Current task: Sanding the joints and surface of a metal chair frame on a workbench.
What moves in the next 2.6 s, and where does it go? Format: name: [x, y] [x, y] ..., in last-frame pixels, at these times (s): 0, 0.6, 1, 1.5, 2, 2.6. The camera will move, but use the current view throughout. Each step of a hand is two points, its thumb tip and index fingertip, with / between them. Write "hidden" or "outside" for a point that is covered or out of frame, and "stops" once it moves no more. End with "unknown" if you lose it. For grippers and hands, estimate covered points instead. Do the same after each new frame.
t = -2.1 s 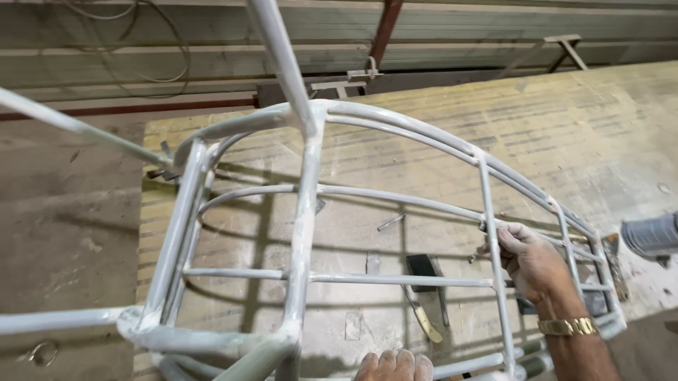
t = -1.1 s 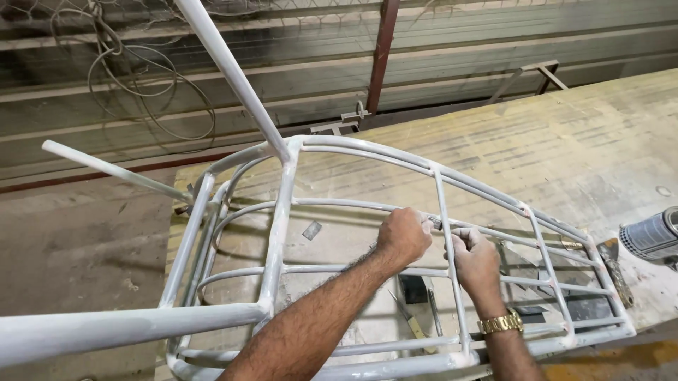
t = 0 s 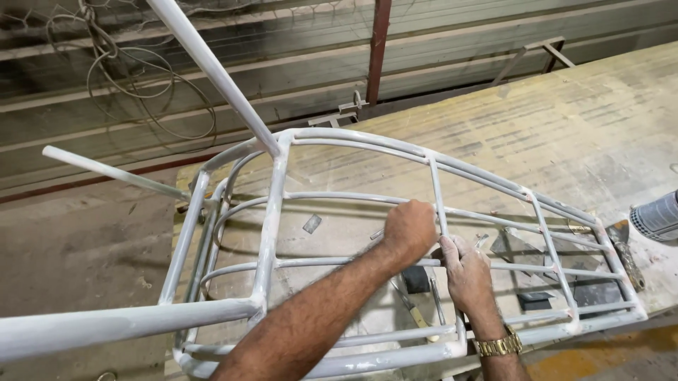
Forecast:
small folded piece of sandpaper: [433, 211] [430, 215] [420, 195] [436, 185] [434, 207] [432, 237]
left hand: [427, 226]/[421, 226] [428, 224]/[422, 226] [414, 205]/[415, 203] [439, 208]/[429, 202] [437, 211]/[427, 207] [413, 249]/[412, 250]
right hand: [445, 237]/[439, 243] [445, 238]/[439, 241] [448, 238]/[440, 239] [449, 237]/[442, 239] [448, 237]/[441, 239] [434, 248]/[437, 232]

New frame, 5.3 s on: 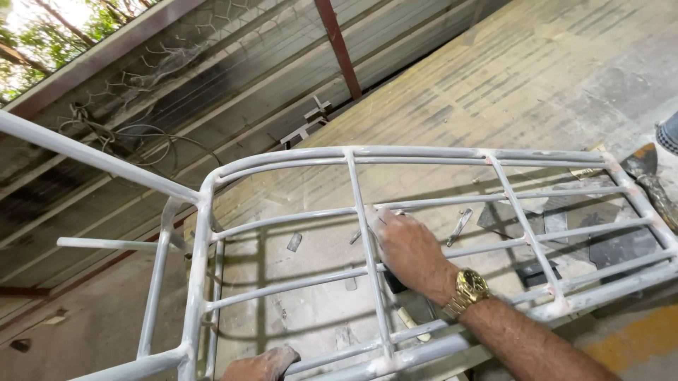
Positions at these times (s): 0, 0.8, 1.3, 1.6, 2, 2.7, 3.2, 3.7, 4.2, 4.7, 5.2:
grey tubular metal chair frame: [291, 256] [272, 265] stops
small folded piece of sandpaper: [373, 213] [383, 188] [357, 145] [361, 147] [360, 142] [361, 149] [376, 148] [359, 134] [362, 150] [355, 138] [365, 154]
left hand: [291, 374]/[295, 358] [330, 193]/[322, 175] [339, 165]/[336, 149] [330, 167]/[317, 154] [326, 164]/[319, 156] [324, 160]/[321, 156] [325, 163]/[319, 159] stops
right hand: [394, 227]/[385, 217] [389, 190]/[387, 196] [361, 142]/[369, 148] [360, 149]/[378, 157] [356, 149]/[370, 150] [355, 151]/[370, 155] [366, 153]/[383, 159] [354, 140]/[368, 142] [355, 151]/[370, 153] [351, 144]/[366, 145] [364, 159]/[378, 157]

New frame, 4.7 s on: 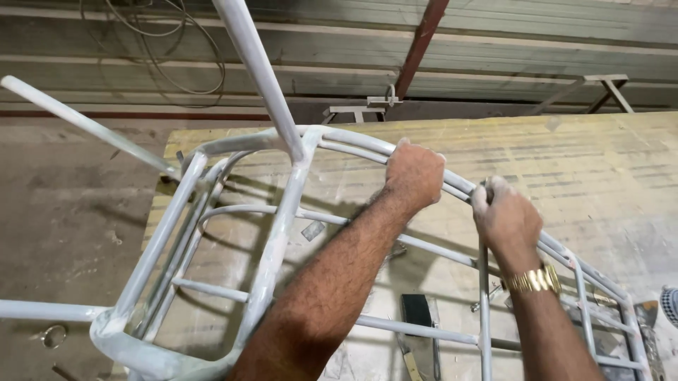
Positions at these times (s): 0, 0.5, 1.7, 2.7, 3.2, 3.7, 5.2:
small folded piece of sandpaper: [486, 186] [489, 208] [491, 194] [491, 208] [489, 185] [487, 192] [480, 195]
right hand: [482, 190]/[489, 199] [489, 215]/[497, 219] [483, 195]/[484, 202] [496, 202]/[499, 214] [480, 185]/[487, 199] [479, 189]/[486, 202] [474, 190]/[485, 203]

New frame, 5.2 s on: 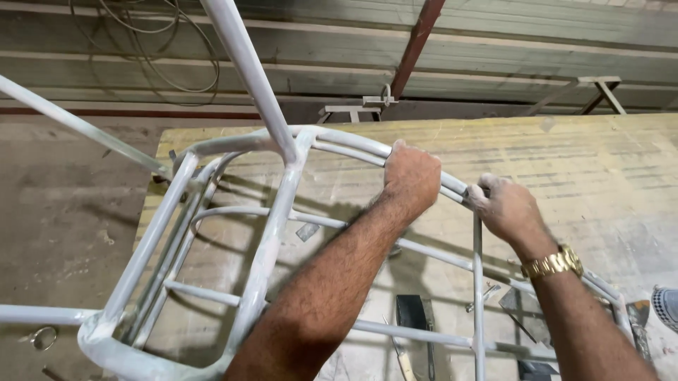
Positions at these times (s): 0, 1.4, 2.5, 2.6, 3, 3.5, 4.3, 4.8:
grey tubular metal chair frame: [336, 275] [352, 283] stops
small folded piece of sandpaper: [474, 193] [558, 244] [466, 196] [463, 198] [466, 195] [471, 197] [467, 200] [467, 204]
left hand: [427, 181]/[420, 181] [550, 261]/[550, 252] [449, 195]/[462, 196] [451, 198]/[458, 198] [461, 194]/[473, 190] [462, 208]/[465, 200] [468, 198]/[469, 197] [469, 203]/[471, 199]
right hand: [467, 188]/[479, 201] [558, 258]/[536, 256] [474, 373]/[482, 355] [473, 372]/[481, 354] [453, 369]/[462, 347] [456, 378]/[467, 356] [458, 377]/[473, 358] [459, 374]/[473, 355]

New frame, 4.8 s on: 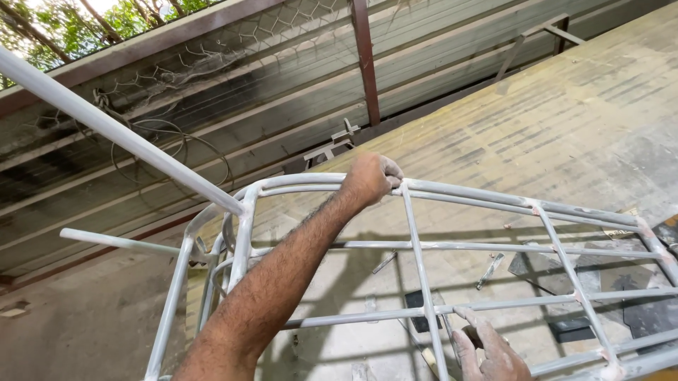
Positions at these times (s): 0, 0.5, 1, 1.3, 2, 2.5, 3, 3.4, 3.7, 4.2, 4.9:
small folded piece of sandpaper: [397, 184] [393, 175] [395, 172] [393, 168] [393, 167] [392, 178] [395, 176] [395, 180] [397, 182] [394, 175] [396, 172]
left hand: [397, 183]/[399, 178] [392, 172]/[395, 172] [389, 177]/[393, 177] [389, 175]/[391, 176] [389, 171]/[393, 174] [391, 178]/[393, 180] stops

